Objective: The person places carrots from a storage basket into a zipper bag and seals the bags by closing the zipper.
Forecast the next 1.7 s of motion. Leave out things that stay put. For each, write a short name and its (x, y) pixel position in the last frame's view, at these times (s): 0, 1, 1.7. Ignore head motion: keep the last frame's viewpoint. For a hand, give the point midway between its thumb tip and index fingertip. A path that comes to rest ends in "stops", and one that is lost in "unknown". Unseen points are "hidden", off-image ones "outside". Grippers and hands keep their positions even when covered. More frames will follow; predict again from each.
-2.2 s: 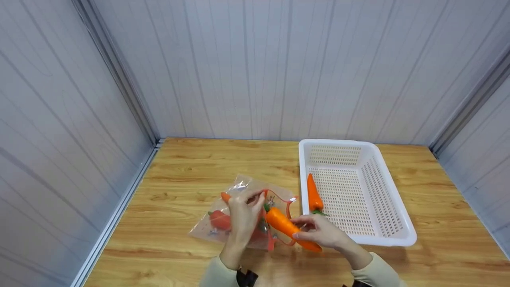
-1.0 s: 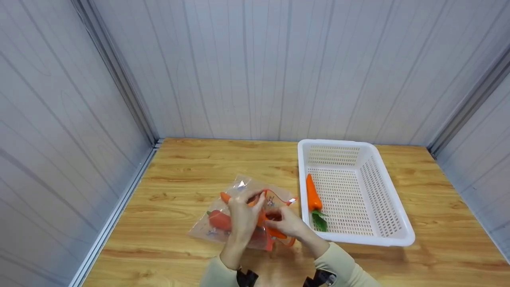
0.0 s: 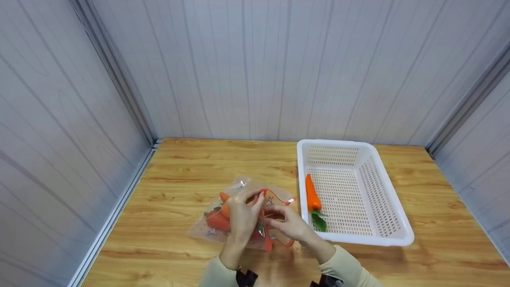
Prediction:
right hand: (258, 214) (289, 178) (304, 164)

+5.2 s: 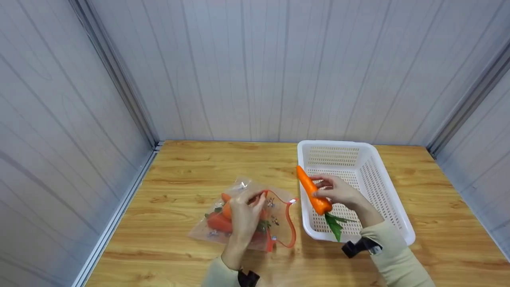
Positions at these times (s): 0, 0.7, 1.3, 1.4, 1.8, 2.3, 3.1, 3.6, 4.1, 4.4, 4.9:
clear zipper bag with orange trim: (246, 218) (247, 219) (246, 219) (247, 219) (246, 219) (246, 219) (246, 219) (246, 218) (249, 218) (254, 218) (262, 215)
orange carrot with green leaves: (312, 193) (308, 227) (290, 230) (287, 228) (280, 223) (271, 220) (258, 204) (253, 199) hidden hidden hidden
left hand: (262, 190) (262, 191) (263, 192) (263, 192) (263, 192) (264, 192) (264, 192) (262, 189) (261, 186) (262, 182) (264, 177)
right hand: (307, 186) (302, 220) (285, 223) (282, 221) (274, 214) (267, 209) (257, 200) (261, 203) (282, 206) (295, 201) (292, 200)

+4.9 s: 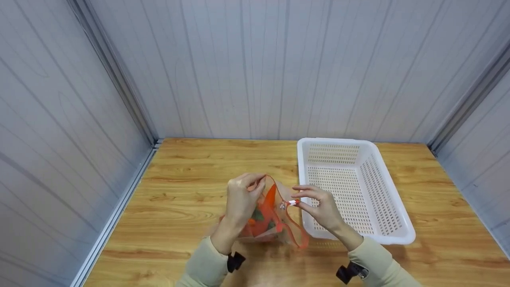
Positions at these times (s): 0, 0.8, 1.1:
clear zipper bag with orange trim: (261, 214) (264, 205) (261, 199)
left hand: (264, 176) (258, 164) (258, 160)
right hand: (292, 199) (299, 183) (301, 172)

